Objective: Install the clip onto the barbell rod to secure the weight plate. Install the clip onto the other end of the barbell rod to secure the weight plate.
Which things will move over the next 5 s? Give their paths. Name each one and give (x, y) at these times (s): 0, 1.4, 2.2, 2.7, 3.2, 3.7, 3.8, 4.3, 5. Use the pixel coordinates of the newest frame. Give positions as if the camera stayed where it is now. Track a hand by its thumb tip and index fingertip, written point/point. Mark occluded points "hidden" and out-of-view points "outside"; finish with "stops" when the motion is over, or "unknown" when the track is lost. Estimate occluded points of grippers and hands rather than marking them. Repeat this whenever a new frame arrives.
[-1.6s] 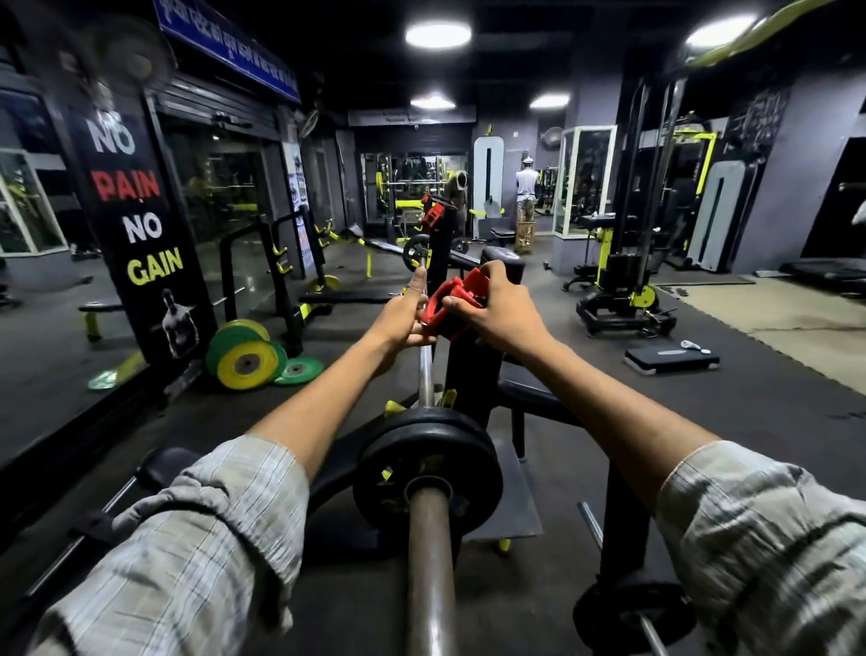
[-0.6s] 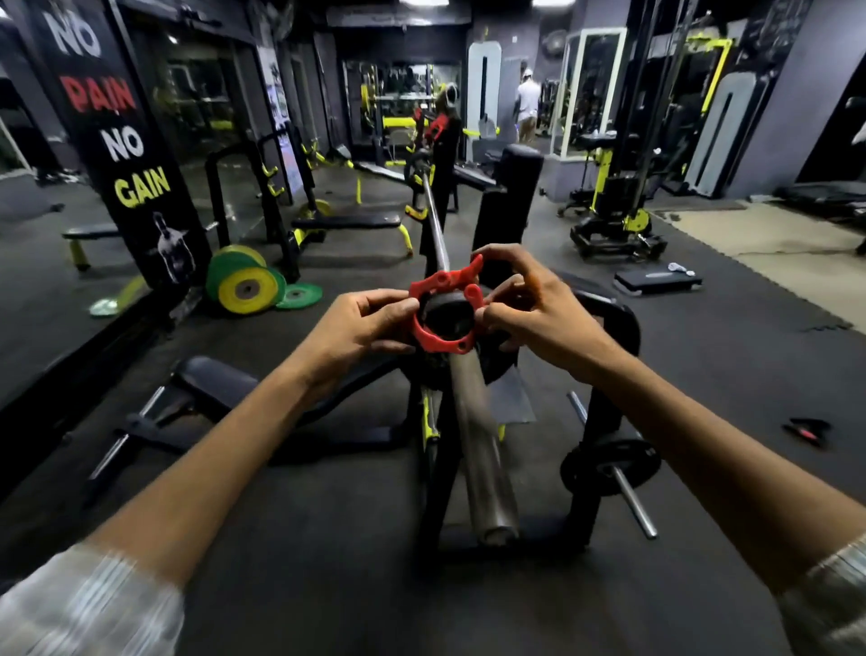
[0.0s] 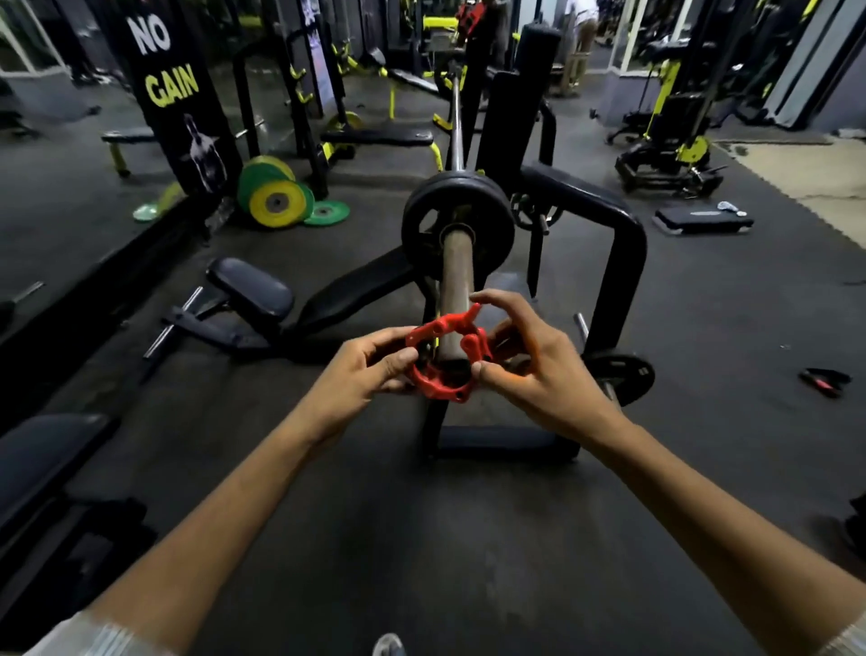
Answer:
red barbell clip: (448, 354) (459, 243) (453, 240) (454, 243) (454, 243) (454, 243) hidden hidden hidden
left hand: (413, 352)/(425, 331) (431, 253)/(430, 239) (438, 229)/(437, 238) (450, 222)/(435, 198) (648, 253)/(629, 197) outside outside (845, 269)/(822, 246) (753, 180)/(729, 171)
right hand: (474, 363)/(475, 297) (487, 258)/(475, 228) (464, 255)/(449, 215) (479, 242)/(473, 191) (675, 255)/(686, 211) outside outside outside (773, 173)/(765, 165)

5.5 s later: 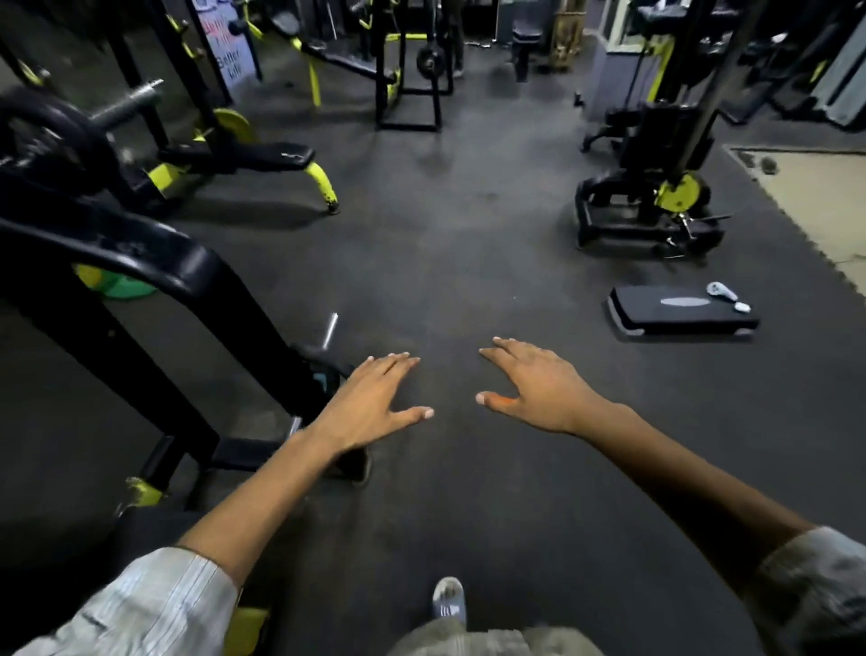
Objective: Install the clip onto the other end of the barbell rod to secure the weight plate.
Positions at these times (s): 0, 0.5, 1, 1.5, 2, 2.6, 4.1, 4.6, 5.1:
red barbell clip: outside outside outside outside outside outside (38, 3) (130, 30) (156, 71)
left hand: (436, 409)/(413, 357) (410, 227)/(383, 214) (325, 170)/(292, 174) (221, 155)/(178, 166) (121, 106)/(59, 99) outside unknown
right hand: (478, 392)/(485, 345) (429, 213)/(423, 193) (331, 151)/(314, 139) (218, 138)/(185, 133) (118, 78)/(62, 67) outside outside (126, 13)/outside (153, 63)/(134, 48)

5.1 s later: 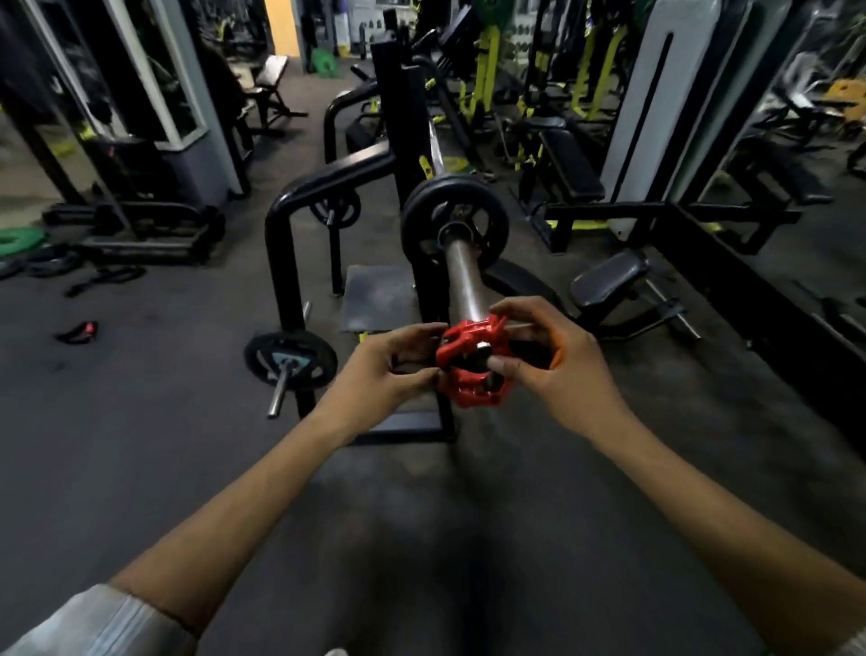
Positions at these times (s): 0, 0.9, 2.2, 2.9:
red barbell clip: (472, 361) (467, 268) (449, 237) (455, 229)
left hand: (442, 373)/(444, 327) (440, 280)/(440, 274) (438, 222)/(438, 239) (441, 181)/(431, 176)
right hand: (491, 367)/(494, 315) (492, 279)/(491, 260) (460, 240)/(448, 213) (483, 215)/(487, 176)

